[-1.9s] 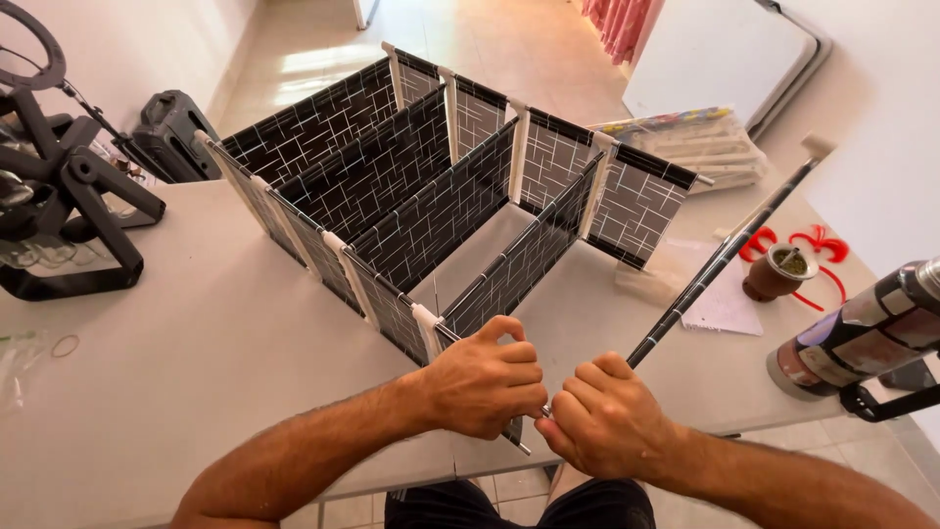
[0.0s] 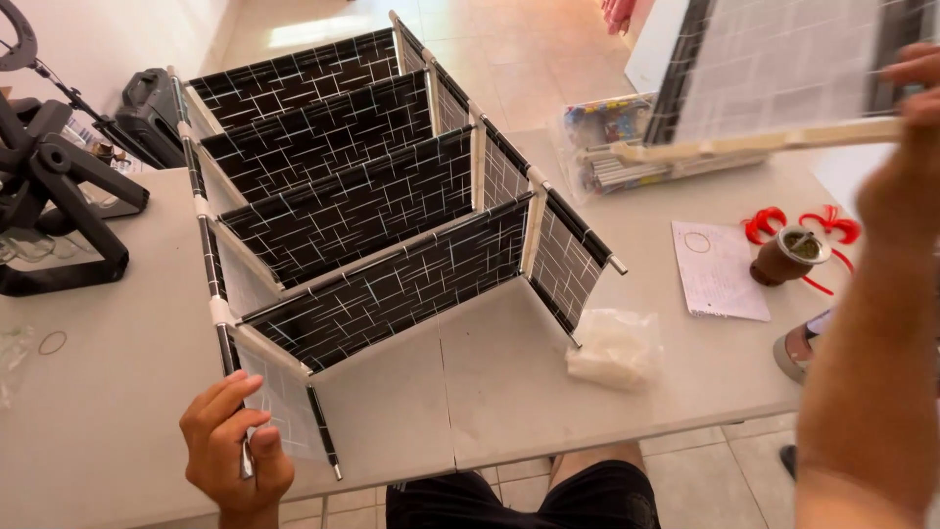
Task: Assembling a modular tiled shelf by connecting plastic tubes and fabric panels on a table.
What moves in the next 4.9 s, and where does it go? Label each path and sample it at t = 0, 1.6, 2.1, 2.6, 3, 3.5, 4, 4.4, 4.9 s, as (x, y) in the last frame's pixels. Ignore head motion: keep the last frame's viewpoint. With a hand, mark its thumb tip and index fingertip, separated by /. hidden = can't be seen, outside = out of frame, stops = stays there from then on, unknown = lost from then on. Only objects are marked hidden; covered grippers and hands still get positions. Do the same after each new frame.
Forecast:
black patterned fabric shelf rack: (367, 213) hidden hidden (350, 224) (342, 229) (346, 212) (350, 215) (341, 218) (357, 220)
crumpled translucent plastic bag: (614, 348) (743, 336) (702, 208) (743, 186) (728, 184) stops
small patterned fabric side panel: (566, 267) (566, 267) (566, 267) (566, 267) (566, 267) (550, 263) (581, 297) (642, 409) (684, 364)

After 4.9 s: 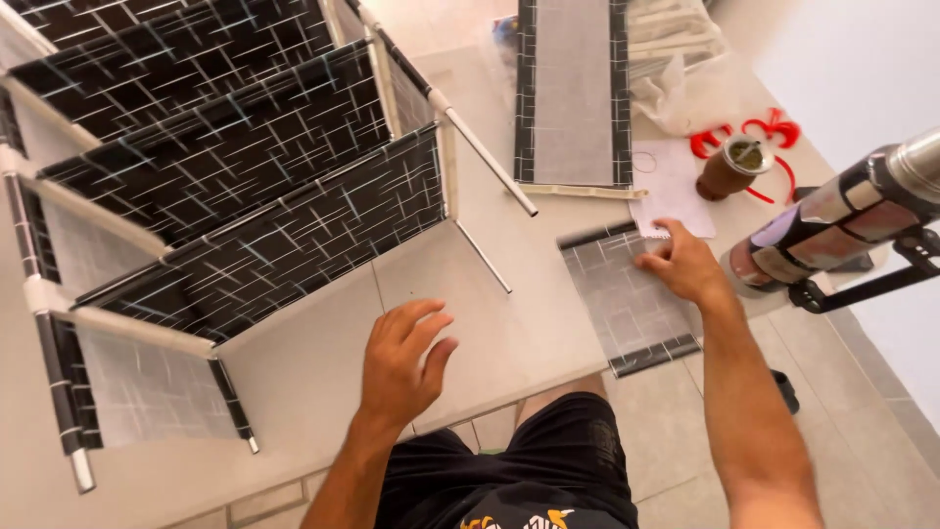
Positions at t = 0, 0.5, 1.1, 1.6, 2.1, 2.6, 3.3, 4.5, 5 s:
black patterned fabric shelf rack: (220, 154) (220, 154) (221, 195) (235, 184) (266, 174) (294, 170) stops
small patterned fabric side panel: (629, 298) (602, 273) stops
small patterned fabric side panel: (150, 385) (150, 385) (245, 404) (231, 404) (309, 507) (611, 387) (638, 271) (633, 296) (645, 289)
left hand: (450, 334)/(448, 321) (263, 439)/(244, 461) (284, 448)/(282, 423) (117, 309)/(176, 305) (95, 301)/(171, 302) outside (602, 360)/(599, 323) (636, 356)/(634, 343) (638, 355)/(638, 340)
right hand: (639, 259)/(658, 225) (559, 316)/(569, 295) (315, 458)/(326, 375) (282, 416)/(337, 430) (375, 497)/(406, 499) (636, 379)/(662, 346) (599, 305)/(614, 279) (654, 260)/(676, 234) (671, 229)/(679, 240)

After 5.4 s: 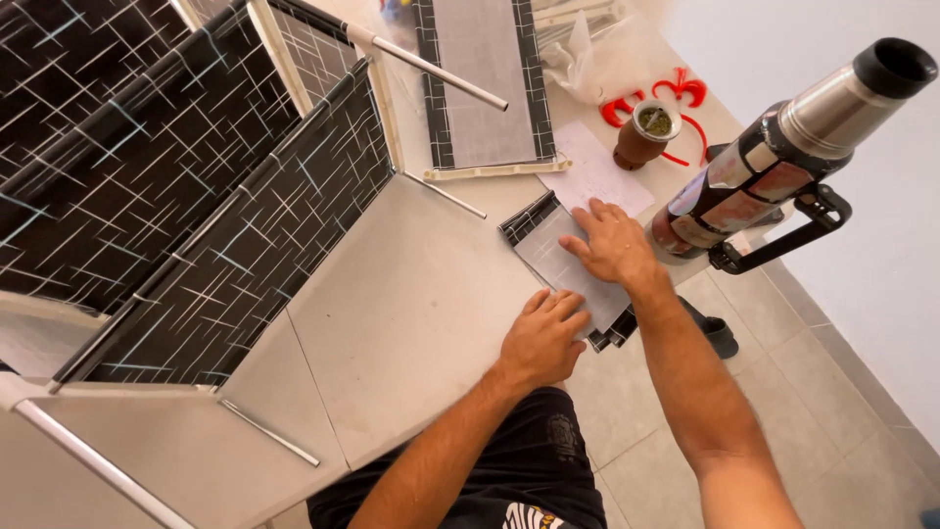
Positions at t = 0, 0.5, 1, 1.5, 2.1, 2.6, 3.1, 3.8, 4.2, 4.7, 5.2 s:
black patterned fabric shelf rack: (162, 184) (162, 184) (162, 184) (162, 184) (184, 230) (190, 245) (149, 236) (119, 232) (30, 296) outside outside
short silver metal tube: (270, 432) (270, 432) (269, 422) (267, 412) (345, 431) (378, 414) (369, 430) (556, 253) (521, 303) stops
short silver metal tube: (100, 463) (100, 463) (100, 463) (100, 463) (100, 463) (100, 463) (100, 463) (100, 463) (320, 433) (290, 446) (394, 419)
left hand: (583, 349)/(587, 320) (573, 363)/(568, 350) (184, 429)/(121, 423) (208, 414)/(144, 401) (300, 422)/(282, 415) (330, 417)/(314, 410) (335, 413)/(315, 426) (324, 404)/(306, 415) (200, 492)/(170, 454) (180, 516)/(188, 451) (224, 472)/(182, 449)
right hand: (566, 235)/(578, 213) (516, 277)/(526, 237) (288, 467)/(307, 429) (305, 433)/(296, 437) (351, 418)/(341, 454) (386, 424)/(409, 423) (397, 427)/(399, 455) (567, 275)/(577, 265) (357, 494)/(340, 443) (304, 453)/(353, 483) (434, 443)/(474, 426)

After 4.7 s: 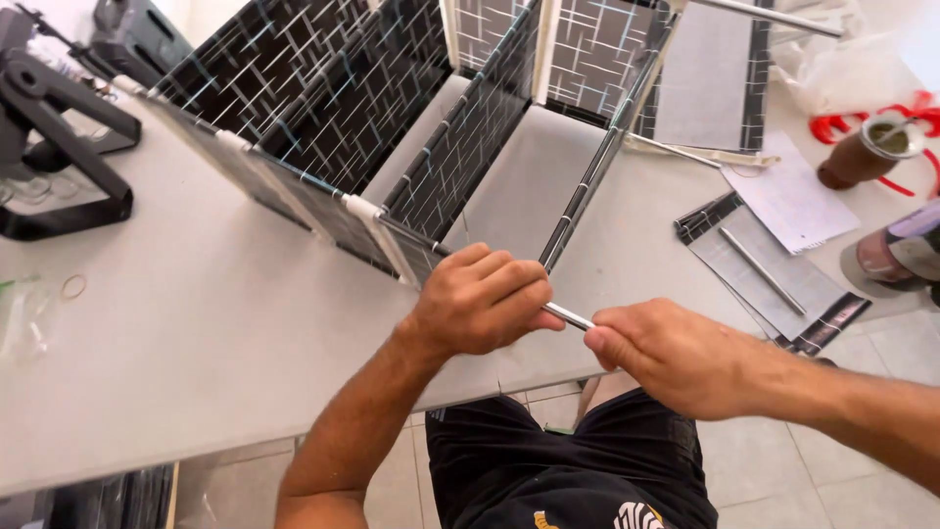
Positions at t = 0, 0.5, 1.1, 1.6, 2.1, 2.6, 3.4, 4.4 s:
black patterned fabric shelf rack: (426, 132) (447, 125) (458, 118) (464, 98) (473, 102) (428, 121) (390, 93) (394, 99)
short silver metal tube: (762, 270) (762, 270) (762, 270) (762, 270) (774, 208) (816, 249) stops
short silver metal tube: (580, 322) (671, 319) (755, 262) (716, 267) (771, 230) (788, 271) stops
short silver metal tube: (771, 15) (771, 15) (771, 15) (771, 15) (771, 15) (771, 15) (771, 15) (810, 134)
short silver metal tube: (676, 151) (676, 151) (676, 151) (676, 151) (676, 151) (762, 92) outside outside
left hand: (563, 327)/(538, 294) (581, 309)/(527, 294) (561, 266)/(522, 292) (549, 265)/(510, 297) (548, 272)/(509, 304) (508, 335)/(482, 357) (583, 317)/(561, 321) (800, 89)/(800, 87)
right hand: (587, 332)/(618, 370) (693, 353)/(720, 353) (760, 249)/(773, 239) (693, 249)/(714, 245) (770, 222)/(772, 222) (830, 89)/(815, 91) outside (850, 137)/(875, 204)

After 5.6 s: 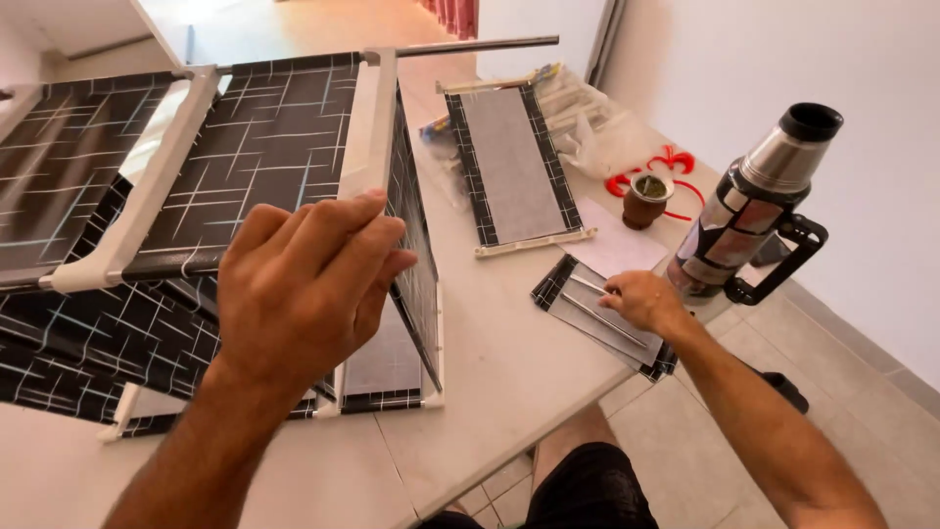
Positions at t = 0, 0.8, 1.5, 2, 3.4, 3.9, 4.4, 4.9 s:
black patterned fabric shelf rack: (191, 250) (161, 273) (195, 282) (205, 285) (219, 302) (164, 269) (120, 303) (82, 298)
short silver metal tube: (477, 46) (437, 51) (450, 70) (463, 69) (593, 291) (599, 296) stops
left hand: (421, 240)/(397, 220) (429, 93)/(409, 72) (430, 102)/(420, 91) (436, 102)/(432, 89) (376, 181)/(309, 152) (306, 298)/(264, 238) (269, 323)/(261, 332) (279, 377)/(269, 326)
right hand: (596, 296)/(608, 297) (430, 34)/(474, 92) (462, 58)/(489, 95) (504, 77)/(521, 73) (586, 278)/(586, 266) (415, 342)/(416, 274) (289, 353)/(344, 309) (366, 339)/(350, 263)

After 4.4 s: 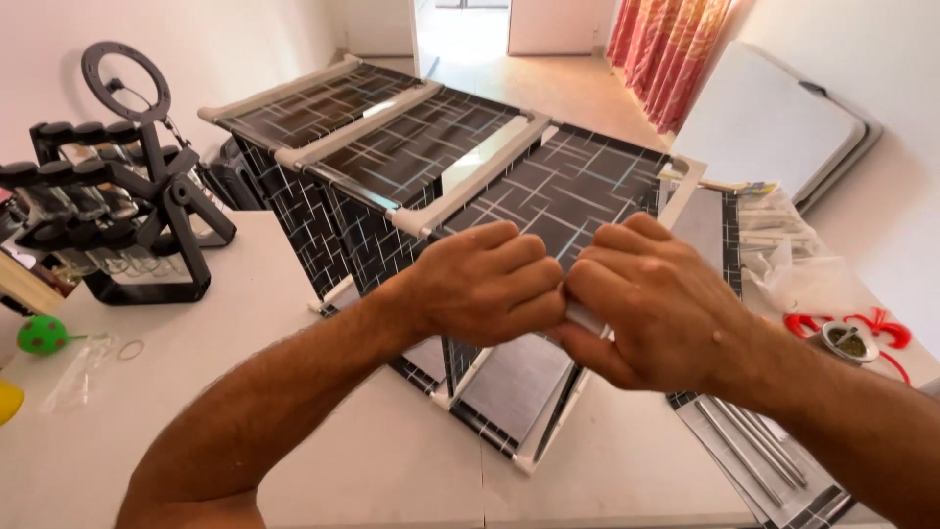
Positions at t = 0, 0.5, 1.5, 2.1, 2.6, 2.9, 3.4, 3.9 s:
black patterned fabric shelf rack: (448, 242) (439, 230) (513, 251) (506, 253) (500, 251) (489, 254) (460, 253) (442, 262)
left hand: (562, 296)/(535, 301) (559, 334)/(543, 299) (697, 179)/(670, 202) (689, 183)/(662, 201) (707, 142)/(687, 143) (362, 243)/(375, 255) (444, 359)/(438, 361) (489, 316)/(474, 321)
right hand: (540, 325)/(592, 312) (594, 343)/(603, 282) (688, 187)/(693, 209) (687, 190)/(697, 217) (724, 164)/(714, 189) (706, 291)/(700, 269) (622, 307)/(602, 318) (602, 319)/(576, 330)

